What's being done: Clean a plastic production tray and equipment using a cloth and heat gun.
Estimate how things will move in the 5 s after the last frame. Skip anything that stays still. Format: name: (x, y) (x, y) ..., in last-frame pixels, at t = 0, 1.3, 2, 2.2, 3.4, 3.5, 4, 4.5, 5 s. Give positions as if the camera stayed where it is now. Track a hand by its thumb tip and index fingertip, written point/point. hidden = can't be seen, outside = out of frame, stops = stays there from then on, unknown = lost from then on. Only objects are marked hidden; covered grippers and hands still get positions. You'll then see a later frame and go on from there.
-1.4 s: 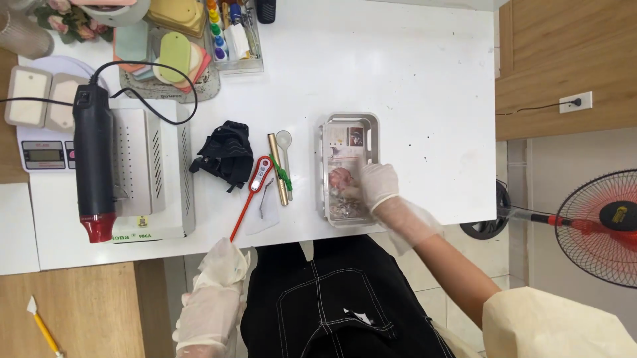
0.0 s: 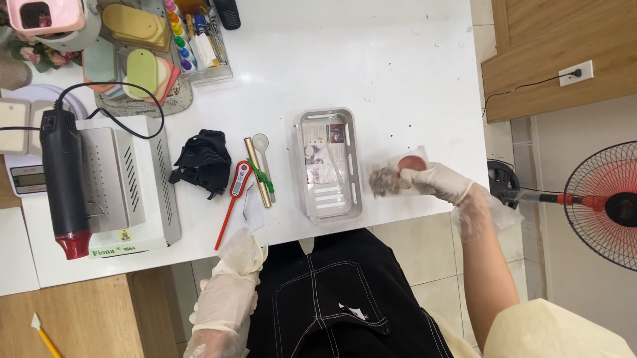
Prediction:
gray slotted plastic tray: (329, 166) (329, 166) (335, 167) (349, 155) (339, 144) (347, 141) (327, 168) (332, 179) (333, 171)
small zip bag of metal bits and red disc: (396, 174) (395, 195) stops
folded piece of newspaper: (324, 152) (324, 152) (324, 152) (324, 152) (336, 110) (351, 115) (323, 133) (327, 145) (336, 139)
bunch of white disposable gloves: (240, 256) (236, 264) (238, 237) (233, 237) (287, 176) (293, 177) (268, 164) (275, 165) (285, 158)
left hand: (252, 286)/(242, 298) (248, 277)/(236, 289) (241, 253)/(242, 254) (255, 232)/(257, 234) (319, 173)/(301, 150) (316, 175)/(302, 149) (295, 188)/(294, 175) (302, 186)/(292, 195) (310, 176)/(295, 190)
right hand: (407, 168)/(405, 173) (289, 184)/(301, 184) (352, 187)/(361, 179) (374, 168)/(384, 156) (336, 181)/(346, 133) (330, 189)/(337, 147) (325, 207)/(308, 146) (324, 202)/(307, 164) (348, 182)/(328, 143)

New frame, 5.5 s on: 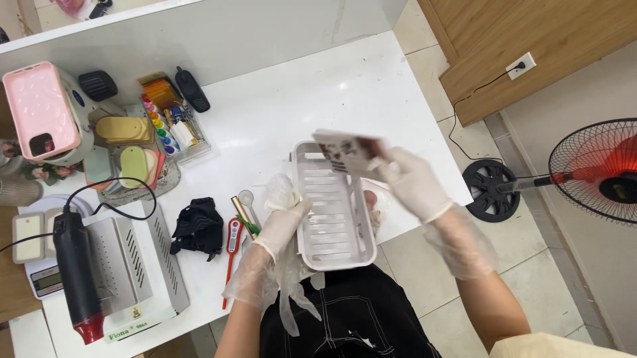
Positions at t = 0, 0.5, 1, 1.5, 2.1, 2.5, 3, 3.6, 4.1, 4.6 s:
gray slotted plastic tray: (333, 206) (317, 183) (355, 117) (401, 67) (388, 52) (309, 147) (294, 225) (266, 232) (296, 187) (289, 189)
folded piece of newspaper: (348, 153) (448, 137) (479, 126) (419, 107) (412, 96) (407, 127) (408, 178) (393, 192) (393, 189) (400, 190)
bunch of white disposable gloves: (282, 204) (274, 189) (289, 163) (309, 105) (305, 109) (265, 166) (253, 240) (228, 259) (270, 213) (240, 248)
left hand: (310, 201)/(309, 205) (298, 189)/(288, 193) (312, 159)/(299, 142) (348, 104)/(345, 94) (344, 100)/(334, 88) (284, 166)/(279, 171) (276, 241)/(272, 248) (260, 255)/(262, 261) (280, 193)/(278, 198) (246, 223)/(254, 233)
right hand: (386, 164)/(372, 152) (451, 148)/(457, 140) (478, 152)/(488, 133) (430, 123)/(425, 116) (420, 128)/(431, 113) (422, 164)/(432, 144) (423, 200)/(408, 186) (393, 231)/(381, 206) (373, 221)/(365, 193) (353, 187)/(346, 172)

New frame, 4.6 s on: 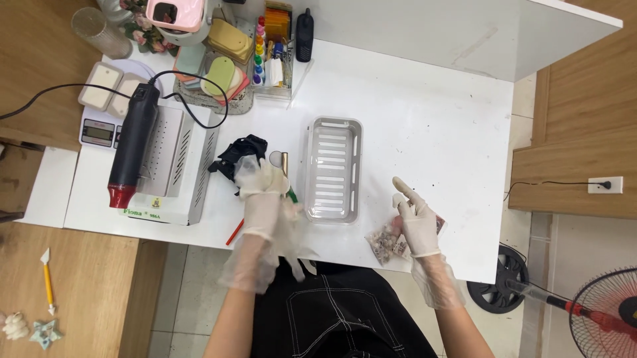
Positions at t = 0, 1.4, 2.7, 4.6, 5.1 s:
bunch of white disposable gloves: (269, 194) (64, 240) (64, 223) stops
left hand: (284, 175)/(285, 188) (45, 211)/(25, 207) (78, 273)/(95, 246) unknown
right hand: (395, 197)/(395, 180) (285, 212)/(277, 216) (83, 270)/(55, 241) (275, 261)/(270, 257) (289, 231)/(283, 221)

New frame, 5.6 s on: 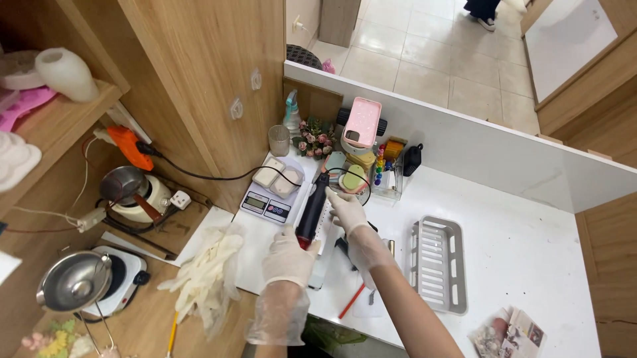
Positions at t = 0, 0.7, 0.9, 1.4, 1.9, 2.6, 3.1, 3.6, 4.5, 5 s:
black and red heat gun: (313, 210) (432, 179) (478, 166) (470, 190) (470, 192) (472, 191) (472, 194) (488, 212) (482, 236) (480, 231)
left hand: (318, 246)/(290, 233) (387, 257)/(383, 258) (402, 253)/(399, 257) (383, 260)/(381, 265) (384, 263)/(382, 268) (385, 261)/(383, 265) (381, 259)/(379, 264) (386, 263)/(383, 268) (422, 280)/(407, 277) (424, 283)/(411, 279)
right hand: (329, 191)/(336, 194) (428, 183)/(408, 178) (468, 179)/(460, 164) (439, 197)/(445, 193) (445, 201)/(449, 193) (448, 198)/(450, 190) (450, 197)/(446, 190) (463, 224)/(459, 217) (459, 244)/(457, 238) (459, 245)/(455, 237)

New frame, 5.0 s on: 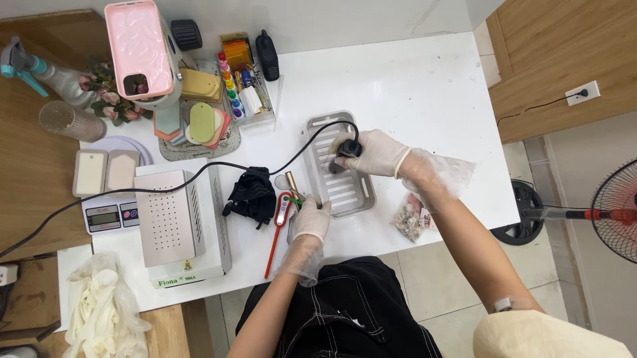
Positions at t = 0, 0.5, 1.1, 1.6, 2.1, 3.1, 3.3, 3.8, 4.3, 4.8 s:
black and red heat gun: (344, 155) (351, 169) (328, 177) (331, 178) (336, 179) (340, 181) (340, 179) (351, 176) (344, 179) (342, 169)
right hand: (340, 164)/(335, 153) (343, 176)/(339, 166) (327, 188)/(327, 181) (329, 190)/(337, 179) (328, 189)/(341, 179) (331, 186)/(345, 176) (329, 186)/(344, 178) (340, 173)/(345, 167) (333, 170)/(348, 171) (345, 195)/(328, 171)

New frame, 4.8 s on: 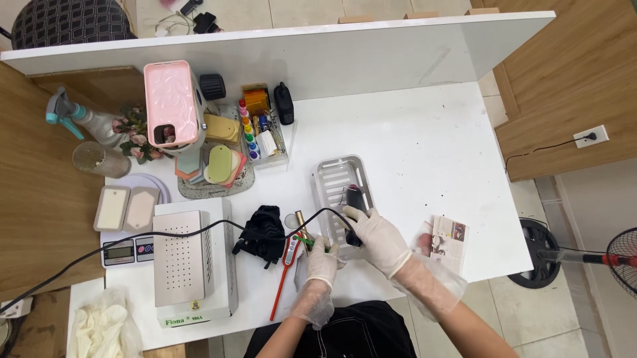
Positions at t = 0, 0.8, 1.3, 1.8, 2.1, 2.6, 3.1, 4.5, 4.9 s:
black and red heat gun: (354, 214) (348, 203) (340, 202) (353, 195) (350, 194) (356, 192) (362, 189) (357, 242) (372, 239)
left hand: (338, 245)/(334, 246) (338, 251)/(334, 245) (337, 251)/(331, 247) (334, 248)/(323, 240) (335, 246)/(326, 237) (332, 248)/(323, 242) (330, 250)/(321, 245) (330, 245)/(336, 241) (342, 246)/(330, 234)
right hand: (358, 239)/(341, 215) (348, 230)/(334, 210) (340, 224)/(333, 205) (361, 224)/(346, 206) (361, 220)/(343, 205) (363, 219)/(351, 201) (365, 211)/(367, 184) (358, 241)/(356, 230) (369, 244)/(367, 230)

